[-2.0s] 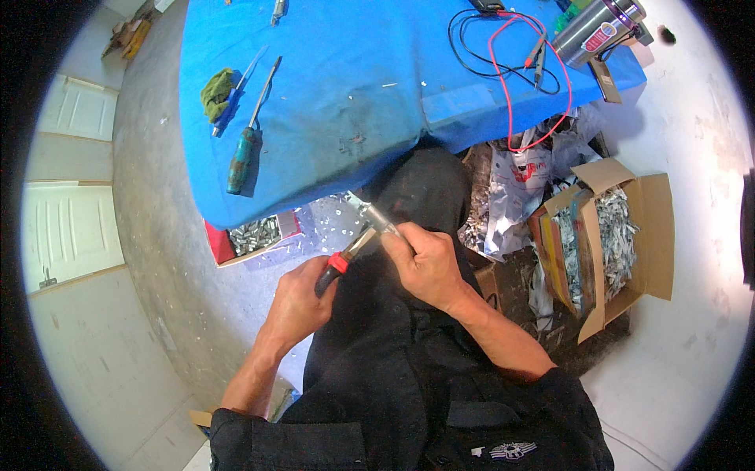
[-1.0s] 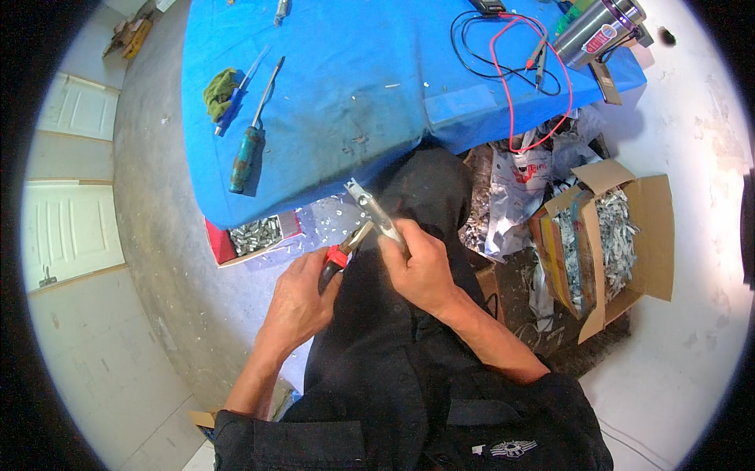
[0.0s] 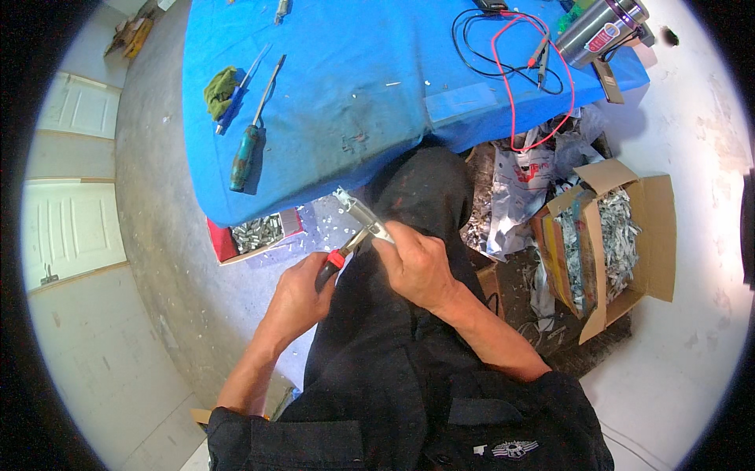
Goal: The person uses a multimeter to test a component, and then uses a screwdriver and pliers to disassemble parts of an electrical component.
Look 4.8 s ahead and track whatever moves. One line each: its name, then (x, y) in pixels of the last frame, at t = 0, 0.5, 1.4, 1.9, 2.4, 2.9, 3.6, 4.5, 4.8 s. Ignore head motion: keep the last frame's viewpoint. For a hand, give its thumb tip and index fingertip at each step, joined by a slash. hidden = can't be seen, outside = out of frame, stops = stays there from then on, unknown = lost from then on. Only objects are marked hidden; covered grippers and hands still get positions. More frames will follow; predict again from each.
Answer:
red and black pliers: (337, 258) (339, 263) (343, 283) (333, 275) (328, 265) (333, 266) (335, 260) (335, 268) (341, 270)
silver electrical component: (369, 219) (377, 218) (387, 249) (385, 235) (380, 241) (378, 241) (385, 232) (386, 247) (394, 239)
left hand: (331, 278)/(328, 263) (328, 282)/(324, 261) (332, 303)/(334, 283) (330, 295)/(325, 271) (326, 288)/(320, 267) (332, 294)/(328, 264) (324, 281)/(322, 257) (332, 284)/(332, 264) (342, 296)/(339, 265)
right hand: (375, 244)/(386, 232) (361, 227)/(386, 220) (371, 241)/(379, 256) (389, 245)/(384, 229) (378, 256)/(379, 229) (377, 254)/(380, 228) (377, 242)/(391, 235) (387, 240)/(379, 255) (401, 230)/(382, 232)

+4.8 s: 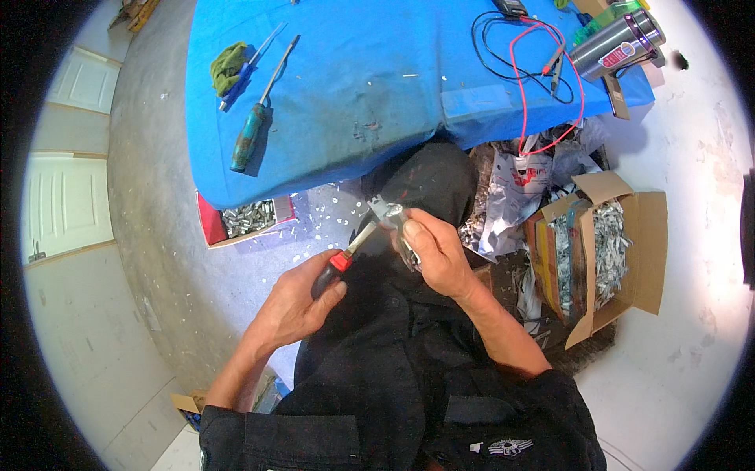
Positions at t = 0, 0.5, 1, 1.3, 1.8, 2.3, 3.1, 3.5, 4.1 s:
red and black pliers: (341, 261) (346, 263) (346, 263) (342, 262) (342, 258) (341, 268) (301, 222) (295, 236) (297, 242)
silver electrical component: (399, 232) (398, 229) (396, 225) (393, 229) (397, 222) (393, 236) (346, 192) (343, 201) (349, 216)
left hand: (341, 288)/(338, 256) (346, 291)/(341, 254) (341, 285)/(336, 251) (334, 286)/(328, 257) (335, 280)/(331, 245) (338, 288)/(332, 263) (281, 234)/(280, 228) (273, 248)/(274, 239) (272, 255)/(271, 252)
right hand: (408, 224)/(387, 224) (403, 227)/(383, 223) (392, 237)/(389, 225) (390, 247)/(389, 230) (395, 245)/(390, 218) (392, 258)/(385, 232) (345, 208)/(357, 200) (341, 225)/(348, 212) (345, 226)/(337, 208)

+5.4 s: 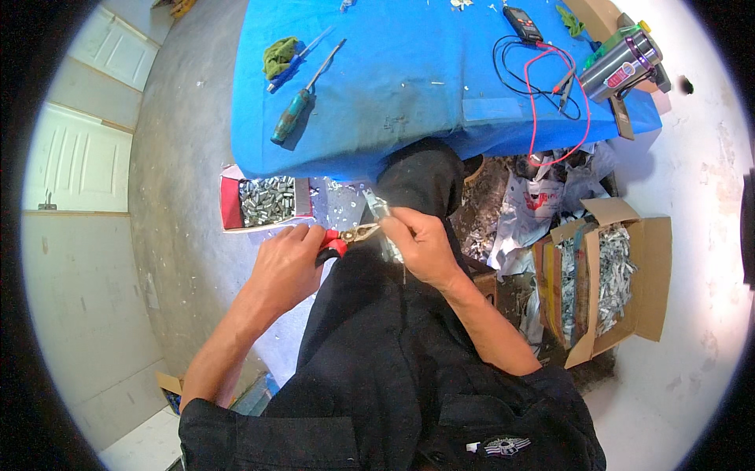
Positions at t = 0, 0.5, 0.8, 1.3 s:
red and black pliers: (334, 243) (337, 249) (337, 236) (251, 133)
silver electrical component: (386, 228) (387, 231) (398, 212) (411, 189)
left hand: (316, 255)/(319, 240) (323, 261)/(324, 248) (324, 250)/(321, 237) (262, 138)/(247, 149)
right hand: (382, 224)/(380, 222) (386, 224)/(382, 226) (405, 204)/(390, 211) (412, 189)/(397, 176)

